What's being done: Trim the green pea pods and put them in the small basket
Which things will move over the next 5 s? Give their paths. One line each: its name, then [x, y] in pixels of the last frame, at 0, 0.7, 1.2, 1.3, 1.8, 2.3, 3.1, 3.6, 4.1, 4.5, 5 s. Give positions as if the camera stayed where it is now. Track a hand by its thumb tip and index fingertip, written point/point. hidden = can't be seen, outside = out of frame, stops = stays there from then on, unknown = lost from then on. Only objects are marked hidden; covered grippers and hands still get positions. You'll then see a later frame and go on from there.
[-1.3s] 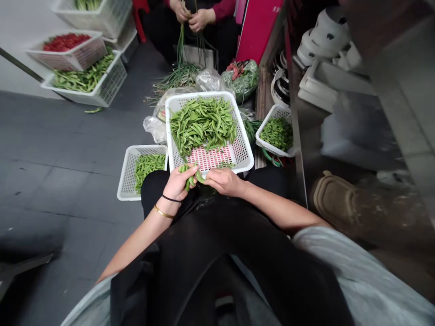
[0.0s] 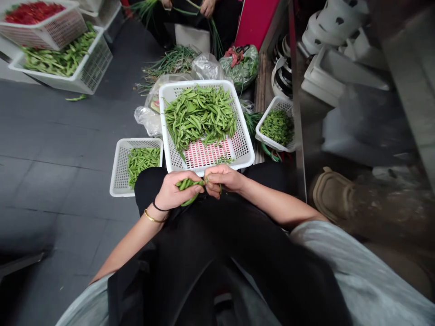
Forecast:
bunch of green pea pods: [188, 188] [144, 163] [155, 173] [160, 173] [179, 173] [187, 172] [188, 184] [180, 173] [168, 167] [181, 170] [185, 178]
green pea pod: hidden hidden hidden hidden [206, 141] [200, 166] [197, 175] [195, 168] hidden hidden hidden
green pea pod: hidden hidden hidden hidden hidden hidden hidden hidden hidden [207, 145] [199, 177]
left hand: [204, 191]/[203, 187] [143, 150]/[145, 154] [160, 162]/[162, 158] [166, 165]/[168, 160] [189, 163]/[190, 163] [195, 159]/[189, 160] [199, 178]/[199, 177] [190, 169]/[190, 163] [172, 158]/[175, 156] [193, 163]/[187, 162] [196, 169]/[191, 167]
right hand: [207, 178]/[212, 187] [216, 148]/[217, 146] [223, 157]/[219, 159] [217, 147]/[211, 145] [211, 145]/[209, 143] [208, 167]/[212, 168] [211, 174]/[210, 165] [217, 164]/[218, 168] [215, 146]/[212, 143] [207, 153]/[209, 148] [206, 182]/[210, 182]

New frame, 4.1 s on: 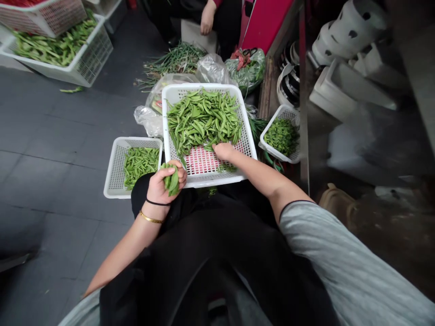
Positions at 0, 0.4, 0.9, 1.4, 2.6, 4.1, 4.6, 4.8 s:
bunch of green pea pods: [171, 179] [185, 182] [188, 192] [191, 205] [153, 182] [177, 190] [196, 206] [195, 202]
green pea pod: hidden [211, 153] [204, 191] hidden hidden hidden hidden hidden
left hand: [176, 170]/[179, 168] [198, 176]/[191, 173] [202, 184]/[196, 180] [204, 202]/[200, 189] [155, 167]/[160, 165] [186, 179]/[180, 175] [204, 213]/[203, 208] [210, 208]/[204, 206]
right hand: [218, 152]/[215, 149] [211, 161]/[213, 156] [211, 197]/[215, 197] [220, 190]/[223, 194] [225, 169]/[226, 166] [229, 174]/[232, 173] [209, 202]/[215, 201] [204, 198]/[210, 198]

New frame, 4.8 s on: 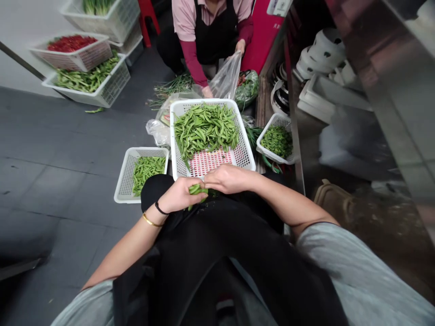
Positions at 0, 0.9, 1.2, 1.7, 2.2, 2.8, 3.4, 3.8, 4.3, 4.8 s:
bunch of green pea pods: hidden hidden hidden hidden hidden [204, 182] [206, 182] [195, 170] [206, 187] [195, 182]
left hand: [210, 195]/[205, 194] [134, 160]/[128, 161] [147, 161]/[146, 160] [186, 165]/[187, 164] [202, 163]/[200, 162] [206, 177]/[212, 176] [205, 177]/[204, 178] [198, 171]/[196, 169] [211, 182]/[207, 182] [205, 175]/[205, 183]
right hand: [205, 187]/[210, 189] [184, 160]/[180, 150] [200, 161]/[196, 160] [216, 151]/[219, 151] [213, 149]/[214, 148] [209, 166]/[210, 167] [210, 171]/[212, 176] [212, 175]/[211, 168] [210, 173]/[214, 182] [204, 178]/[208, 184]

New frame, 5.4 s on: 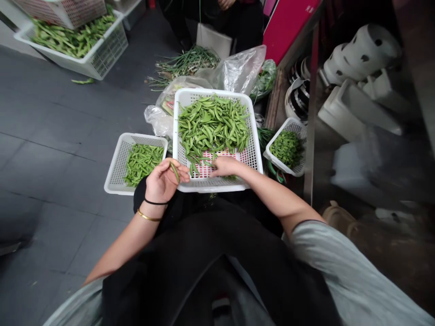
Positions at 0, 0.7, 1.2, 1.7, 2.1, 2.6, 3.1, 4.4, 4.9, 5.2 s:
bunch of green pea pods: [175, 172] [211, 200] [209, 191] [195, 197] [181, 174] [179, 183] [204, 196] [182, 186] [185, 169] [181, 170]
left hand: [171, 162]/[177, 166] [216, 191]/[216, 196] [213, 183]/[203, 190] [214, 204]/[209, 200] [191, 171]/[187, 173] [192, 176]/[193, 174] [215, 186]/[211, 186] [196, 184]/[197, 180] [200, 169]/[199, 159] [184, 162]/[189, 158]
right hand: [213, 178]/[217, 172] [222, 191]/[220, 190] [217, 177]/[219, 175] [218, 194]/[223, 198] [231, 174]/[231, 180] [219, 168]/[217, 162] [221, 199]/[217, 194] [238, 178]/[237, 180] [221, 177]/[225, 184] [223, 166]/[229, 165]

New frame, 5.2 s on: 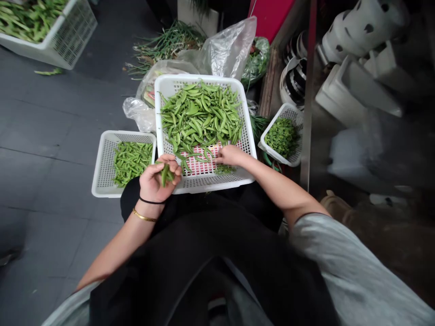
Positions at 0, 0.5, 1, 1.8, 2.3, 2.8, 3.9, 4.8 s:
bunch of green pea pods: [165, 174] [182, 178] [189, 207] [171, 195] [198, 234] [176, 192] [142, 188] [187, 196]
green pea pod: hidden [207, 170] [203, 215] [195, 194] [210, 227] hidden hidden hidden
left hand: [167, 165]/[173, 160] [198, 177]/[197, 177] [207, 206]/[204, 206] [187, 189]/[183, 185] [210, 231]/[216, 227] [187, 184]/[191, 184] [145, 171]/[150, 173] [205, 200]/[200, 198]
right hand: [215, 162]/[222, 160] [213, 176]/[215, 179] [210, 201]/[211, 198] [208, 200]/[212, 202] [215, 230]/[220, 230] unknown

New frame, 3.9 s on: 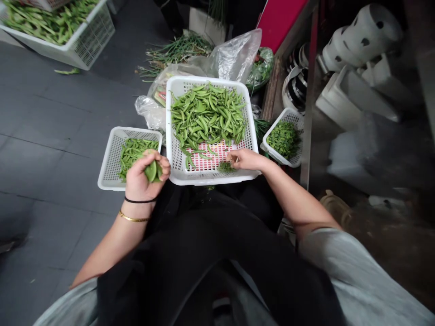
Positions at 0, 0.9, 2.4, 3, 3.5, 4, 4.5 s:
bunch of green pea pods: [153, 170] [193, 181] [161, 166] [177, 173] [179, 174] [198, 191] [181, 181]
left hand: [157, 155]/[160, 158] [209, 185]/[204, 185] [163, 149]/[165, 155] [194, 167]/[191, 169] [198, 169]/[194, 168] [217, 192]/[215, 193] [201, 173]/[195, 176]
right hand: [227, 165]/[225, 164] [214, 179]/[216, 180] [226, 163]/[224, 160] [217, 163]/[223, 161] [209, 163]/[212, 162] [217, 185]/[217, 185] [235, 172]/[234, 176]

